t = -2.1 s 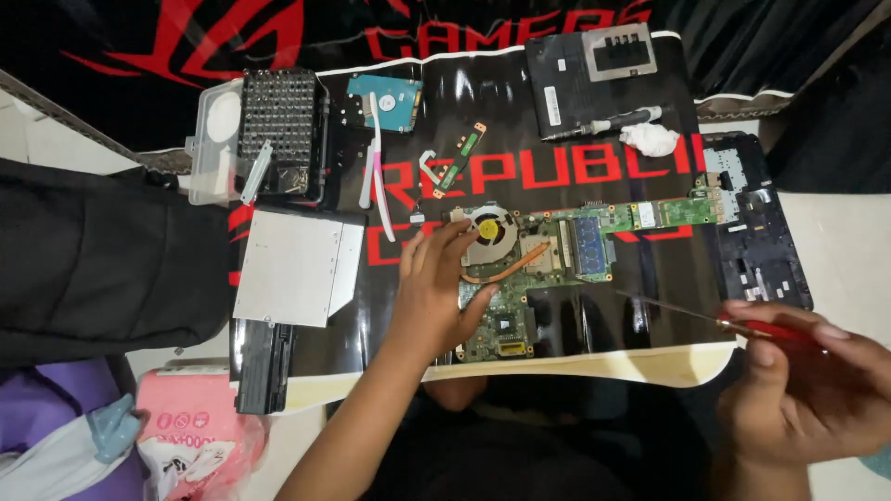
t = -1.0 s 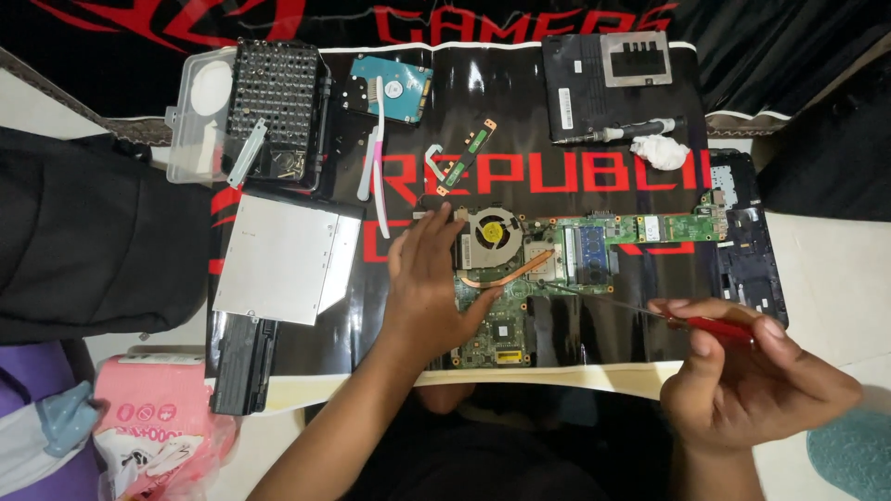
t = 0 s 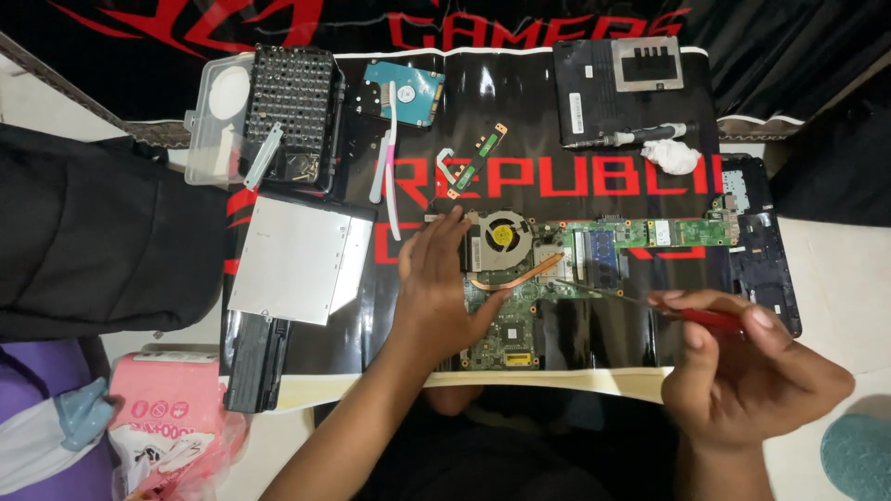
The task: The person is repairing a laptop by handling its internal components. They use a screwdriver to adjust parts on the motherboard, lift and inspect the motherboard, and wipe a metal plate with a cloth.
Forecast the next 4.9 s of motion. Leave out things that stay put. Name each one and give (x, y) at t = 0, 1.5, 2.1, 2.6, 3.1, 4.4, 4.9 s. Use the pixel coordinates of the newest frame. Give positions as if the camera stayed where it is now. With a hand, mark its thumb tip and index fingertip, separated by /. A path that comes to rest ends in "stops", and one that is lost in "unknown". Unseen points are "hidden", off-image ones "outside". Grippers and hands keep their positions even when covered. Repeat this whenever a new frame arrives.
red-handled screwdriver: (665, 309) (642, 290) (642, 288) (644, 300) (643, 298) stops
small connector with short black cable: (430, 218) (430, 218) (430, 218) (430, 218) hidden (394, 263) (412, 266)
left hand: (509, 290)/(469, 226) (507, 293)/(470, 223) (505, 291)/(471, 226) (501, 287)/(452, 224) (479, 266)/(437, 220) (396, 281)/(394, 246) (419, 279)/(398, 241)
right hand: (694, 320)/(763, 321) (639, 288)/(702, 300) (630, 296)/(704, 309) (632, 306)/(708, 315) (662, 310)/(674, 302) (648, 307)/(682, 286) (653, 308)/(656, 297)

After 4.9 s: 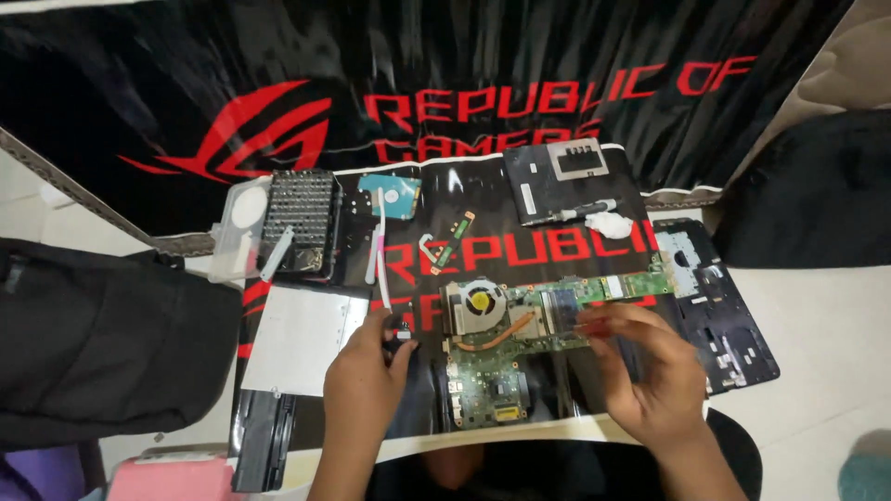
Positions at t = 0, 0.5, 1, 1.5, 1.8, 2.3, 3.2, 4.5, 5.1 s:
red-handled screwdriver: (588, 328) (591, 318) (576, 330) (567, 350) (574, 337) (573, 322) (583, 316) (578, 327) (580, 320)
left hand: (409, 346)/(389, 315) (499, 373)/(491, 326) (509, 386)/(511, 332) (511, 390)/(509, 340) stops
right hand: (596, 340)/(596, 331) (569, 343)/(618, 308) (578, 344)/(595, 317) (557, 359)/(582, 345) (556, 345)/(591, 337) (569, 329)/(573, 316) (568, 313)/(585, 320) (562, 332)/(597, 323) (559, 337)/(598, 313)

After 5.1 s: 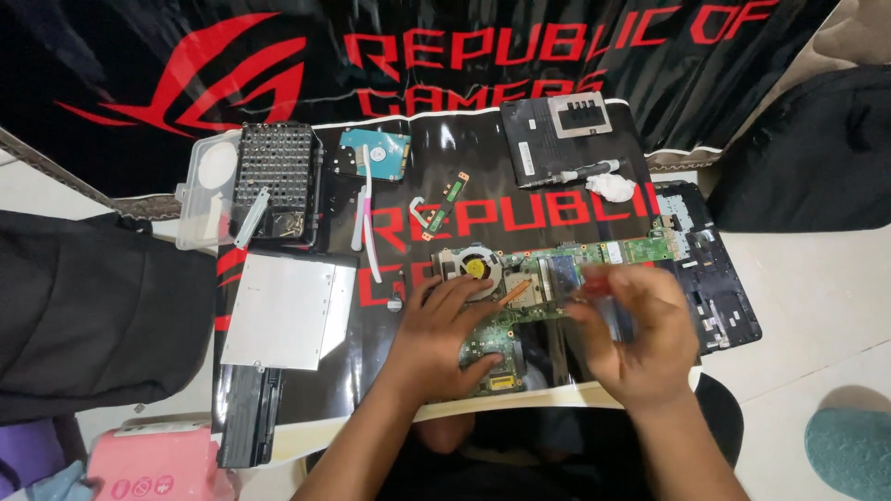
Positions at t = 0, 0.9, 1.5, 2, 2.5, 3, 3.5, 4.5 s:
red-handled screwdriver: (588, 288) (579, 302) (584, 303) (572, 295) (577, 313) (863, 443) (756, 397) (624, 341)
green laptop motherboard with fan: (523, 295) (523, 296) (524, 295) (525, 295) (525, 292) (532, 295) (549, 302) (520, 305)
left hand: (504, 356)/(499, 307) (502, 356)/(500, 305) (499, 355)/(498, 306) (498, 354)/(500, 305) (502, 358)/(500, 305) (542, 329)/(545, 248) (562, 328)/(559, 220) (474, 281)/(562, 284)
right hand: (564, 305)/(608, 281) (560, 314)/(585, 305) (561, 310)/(595, 303) (573, 304)/(589, 281) (556, 318)/(584, 305) outside (837, 399)/(816, 391) (579, 368)/(586, 357)

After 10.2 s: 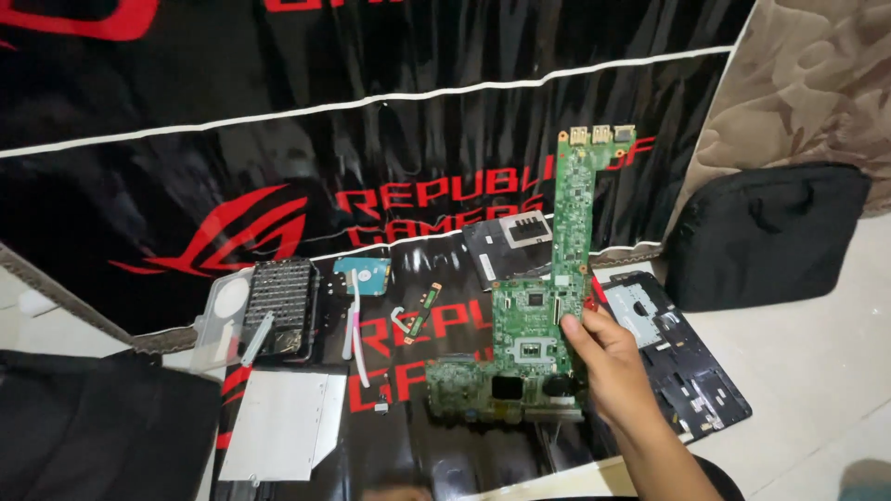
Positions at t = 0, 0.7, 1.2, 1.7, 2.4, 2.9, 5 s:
red-handled screwdriver: (590, 306) (579, 313) (588, 371) (582, 380) (557, 346) stops
green laptop motherboard with fan: (535, 341) (519, 347) (501, 350) (471, 361) (439, 355) (512, 353) hidden
left hand: (405, 485)/(413, 468) (459, 398)/(430, 351) (420, 416)/(381, 365) (374, 442)/(380, 427) (346, 463)/(339, 442) (475, 425)/(467, 413) unknown
right hand: (567, 322)/(555, 336) (552, 333)/(563, 353) (582, 328)/(575, 308) (575, 345)/(577, 324) (580, 289)/(567, 284) (600, 426)/(567, 321) (724, 401)/(714, 409)

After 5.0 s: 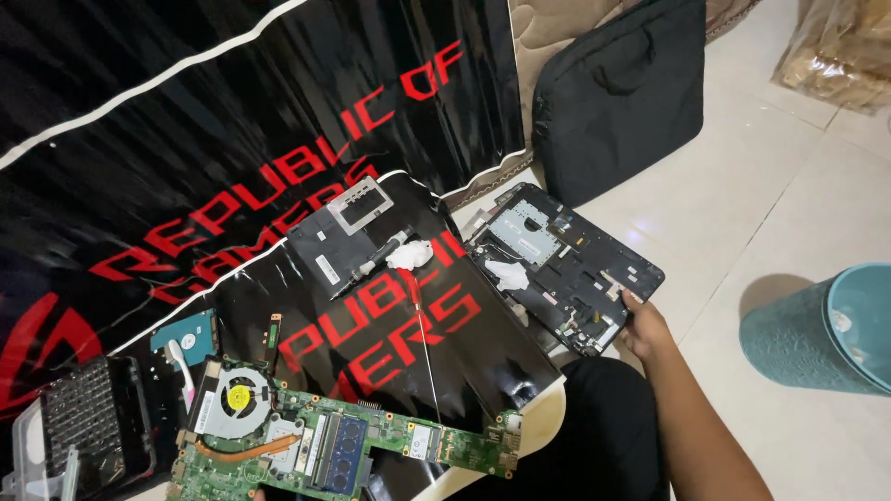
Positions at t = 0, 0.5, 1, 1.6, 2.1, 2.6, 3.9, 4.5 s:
green laptop motherboard with fan: hidden hidden (334, 430) (398, 389) (395, 395) (394, 394) (377, 392) (362, 405)
black laptop casing panel: (564, 267) (573, 264) (592, 264) (664, 271) (643, 286) (639, 286) (628, 275) (652, 291)
right hand: (621, 284)/(618, 292) (623, 280)/(624, 274) (639, 282)/(639, 260) (714, 306)/(724, 279) (694, 309)/(695, 290) (709, 287)/(696, 290) (715, 314)/(701, 275) (739, 336)/(728, 302)

